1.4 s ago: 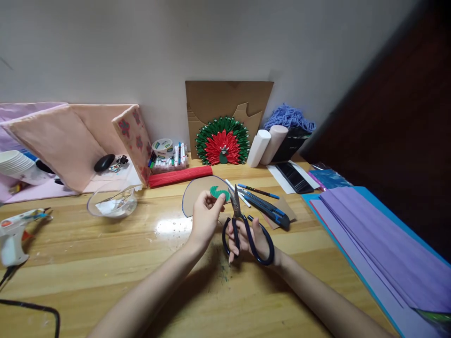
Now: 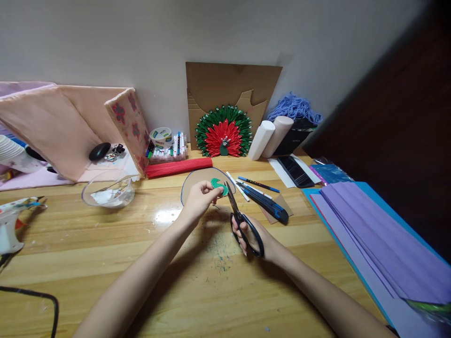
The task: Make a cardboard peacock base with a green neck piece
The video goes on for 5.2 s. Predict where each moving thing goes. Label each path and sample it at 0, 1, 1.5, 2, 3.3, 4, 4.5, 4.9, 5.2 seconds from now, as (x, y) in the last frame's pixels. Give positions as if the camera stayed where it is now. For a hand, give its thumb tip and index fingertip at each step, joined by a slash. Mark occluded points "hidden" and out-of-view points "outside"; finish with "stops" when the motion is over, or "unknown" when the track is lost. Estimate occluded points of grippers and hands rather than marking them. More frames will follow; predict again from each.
right hand: (240, 223)/(234, 229) (250, 223)/(229, 232) (233, 226)/(234, 231) (234, 224)/(236, 226) (244, 227)/(228, 231) (236, 229)/(234, 231) (248, 231)/(231, 232) (242, 230)/(233, 233) (235, 230)/(235, 232)

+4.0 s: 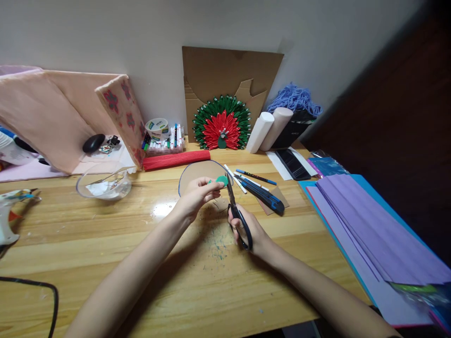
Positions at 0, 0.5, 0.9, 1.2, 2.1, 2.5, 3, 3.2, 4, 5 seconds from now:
green cardboard neck piece: (221, 181) (218, 182) (219, 184) (218, 183) (225, 197) (235, 195) (233, 194) (227, 191) (219, 186) (220, 188)
black scissors: (236, 213) (237, 214) (237, 214) (236, 213) (255, 198) (261, 198) (257, 200) (255, 198) (238, 219) (239, 219)
left hand: (227, 184)/(215, 187) (224, 186)/(217, 186) (226, 187)/(218, 188) (224, 186)/(216, 189) (232, 204)/(226, 209) (235, 200)/(230, 202) (234, 194)/(228, 197) (227, 190)/(222, 193) (229, 189)/(221, 188) (229, 189)/(225, 190)
right hand: (232, 220)/(231, 221) (245, 221)/(228, 222) (238, 220)/(229, 224) (232, 220)/(231, 222) (238, 197)/(243, 205) (239, 198)/(249, 199) (239, 198)/(245, 200) (256, 190)/(241, 205) (244, 210)/(224, 225) (246, 214)/(230, 224)

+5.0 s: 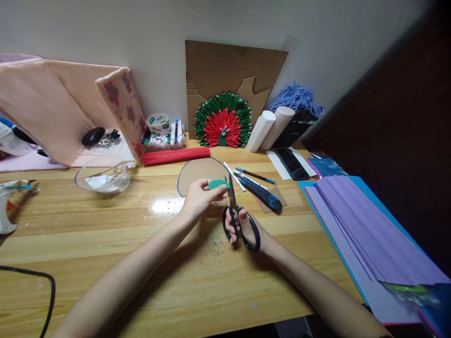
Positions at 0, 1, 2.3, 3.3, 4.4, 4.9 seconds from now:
green cardboard neck piece: (218, 185) (215, 179) (215, 181) (223, 186) (216, 183) (212, 191)
black scissors: (237, 216) (237, 214) (235, 216) (235, 217) (235, 213) (245, 201)
left hand: (228, 186)/(223, 187) (225, 184)/(221, 186) (223, 184)/(220, 181) (227, 187)/(222, 189) (222, 184)/(218, 186) (215, 193)/(216, 192)
right hand: (244, 211)/(228, 221) (234, 218)/(231, 222) (244, 210)/(224, 224) (242, 214)/(225, 224) (231, 219)/(229, 222) (235, 203)/(244, 210)

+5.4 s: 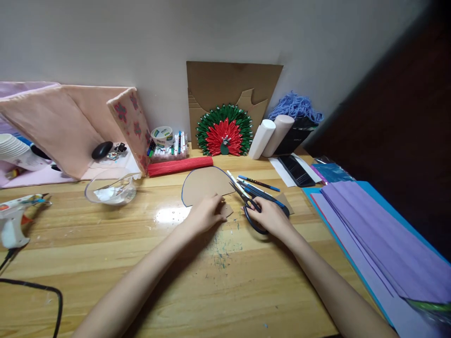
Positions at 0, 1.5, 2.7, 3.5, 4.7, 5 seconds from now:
green cardboard neck piece: hidden (197, 221) (205, 200) (211, 190) (210, 224) (210, 224)
black scissors: (250, 205) (253, 197) (300, 191) (281, 188) (289, 192) (289, 192)
white marker with green tip: (243, 182) (243, 182) (243, 182) (243, 182) (255, 178) (260, 180)
small brown cardboard scrap: (225, 210) hidden (115, 189) stops
left hand: (226, 217)/(224, 205) (168, 180)/(167, 182) (210, 200)/(208, 207) (214, 185)/(211, 189) (236, 235)/(230, 227) unknown
right hand: (248, 209)/(255, 212) (248, 192)/(247, 197) (294, 188)/(299, 188) (277, 190)/(284, 189) (264, 184)/(263, 186) (269, 185)/(267, 188)

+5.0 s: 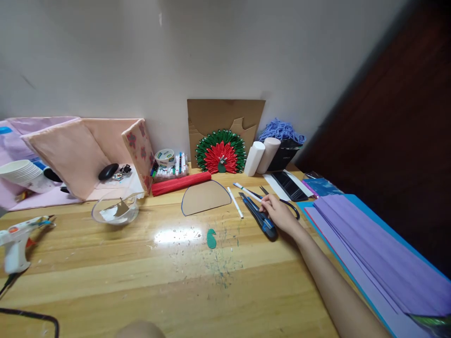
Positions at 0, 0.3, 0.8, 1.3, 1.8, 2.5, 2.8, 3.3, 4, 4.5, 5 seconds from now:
white marker with green tip: (254, 196) (237, 215) (238, 219) (226, 218) (222, 226) (269, 223) (219, 239) (265, 202) (235, 237) stops
thin white pencil: (235, 202) (235, 202) (225, 208) (206, 221) (202, 223) (202, 223) (201, 220) (242, 194) (235, 197) stops
blue and black utility knife: (259, 218) (252, 221) (246, 211) stops
right hand: (265, 201)/(263, 203) (254, 217)/(254, 222) (256, 221)/(256, 226) (242, 220)/(237, 218) (228, 224)/(227, 224) (246, 221)/(240, 223) (209, 230)/(212, 228) (252, 195)/(259, 196) (220, 238)/(223, 238) (220, 238)/(223, 239) (221, 241)/(225, 242)

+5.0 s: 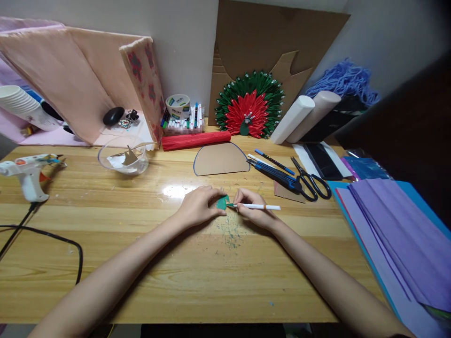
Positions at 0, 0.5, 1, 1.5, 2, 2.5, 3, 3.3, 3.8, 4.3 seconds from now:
white marker with green tip: (254, 207) (254, 209) (254, 206) (250, 210) (248, 205) (246, 209) (245, 205) (245, 205) (252, 200) (252, 201)
right hand: (235, 206)/(239, 207) (234, 208)/(239, 209) (234, 204)/(237, 205) (232, 205)/(232, 205) (232, 206)/(231, 204) (230, 207)/(228, 206) (231, 204)/(228, 202) (231, 203)/(227, 201) (238, 200)/(239, 200) (238, 201)/(238, 202)

